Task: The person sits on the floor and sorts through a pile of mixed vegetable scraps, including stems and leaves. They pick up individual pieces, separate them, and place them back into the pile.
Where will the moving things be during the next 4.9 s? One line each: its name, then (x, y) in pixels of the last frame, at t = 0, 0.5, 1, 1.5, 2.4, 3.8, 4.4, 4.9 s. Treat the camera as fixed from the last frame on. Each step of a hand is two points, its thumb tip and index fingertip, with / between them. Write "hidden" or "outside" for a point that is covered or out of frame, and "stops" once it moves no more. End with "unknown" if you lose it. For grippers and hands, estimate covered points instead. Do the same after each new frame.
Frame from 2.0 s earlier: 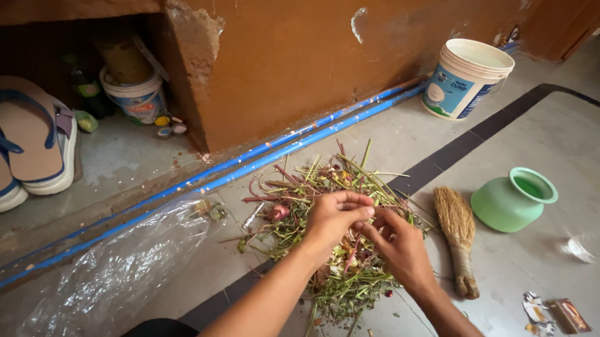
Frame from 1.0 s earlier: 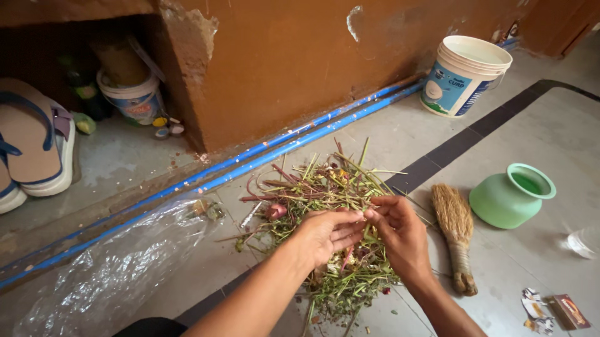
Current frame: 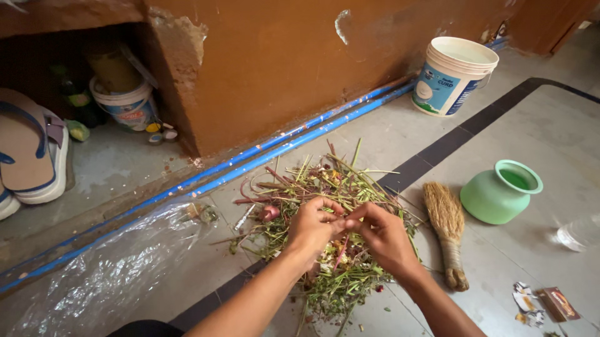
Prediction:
left hand: (345, 222)/(342, 212) (339, 214)/(329, 208) (324, 210)/(324, 211) (356, 217)/(355, 209) (331, 210)/(333, 207) (338, 210)/(337, 208) (340, 211)/(344, 211) (351, 206)/(349, 205)
right hand: (351, 224)/(351, 224) (388, 201)/(385, 205) (368, 213)/(371, 205) (369, 212)/(368, 207) (348, 221)/(348, 216) (354, 219)/(351, 214) (358, 210)/(356, 206) (364, 217)/(366, 212)

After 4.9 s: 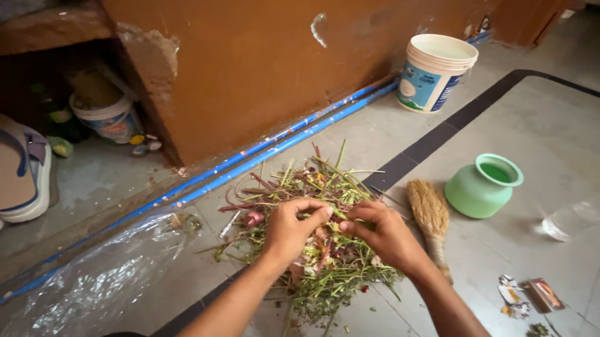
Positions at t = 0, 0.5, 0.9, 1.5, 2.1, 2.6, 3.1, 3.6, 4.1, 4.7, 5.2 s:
green vegetable stalk piece: hidden hidden hidden (328, 203) (392, 176) (339, 209) (360, 204) (351, 209) (340, 223) (337, 210) (375, 186)
thin bent dark stem: hidden (343, 224) (388, 210) (512, 239) stops
left hand: (330, 212)/(330, 210) (341, 222)/(338, 220) (345, 228)/(342, 226) (307, 191)/(307, 190) (300, 201)/(301, 187) (325, 206)/(331, 202) (347, 211)/(349, 205) (335, 215)/(342, 213) (332, 220)/(342, 220) (318, 203)/(321, 199) (314, 208)/(314, 201)
right hand: (345, 222)/(348, 216) (349, 227)/(349, 222) (397, 187)/(392, 189) (348, 222)/(350, 223) (391, 197)/(387, 192) (347, 218)/(350, 212) (371, 200)/(370, 194) (361, 213)/(360, 208) (356, 238)/(352, 235) (351, 224)/(351, 222) (392, 204)/(388, 196)

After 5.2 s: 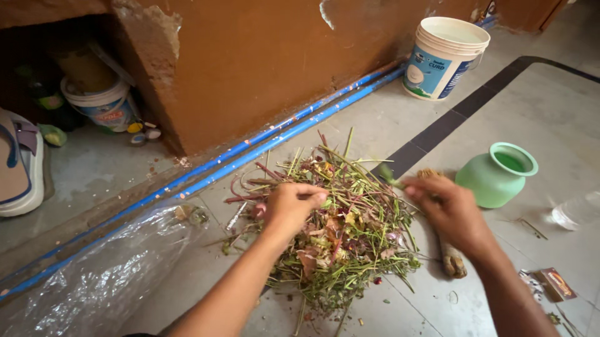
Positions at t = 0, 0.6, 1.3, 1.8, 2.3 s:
green vegetable stalk piece: (388, 175) (362, 203) (351, 201) (341, 210) (356, 203)
left hand: (324, 197)/(323, 190) (360, 207)/(360, 200) (345, 209)/(344, 208) (340, 192)/(337, 195) (350, 209)/(346, 207)
right hand: (406, 194)/(402, 186) (383, 204)/(383, 198) (366, 213)/(366, 204) (350, 221)/(351, 220) (369, 209)/(372, 203)

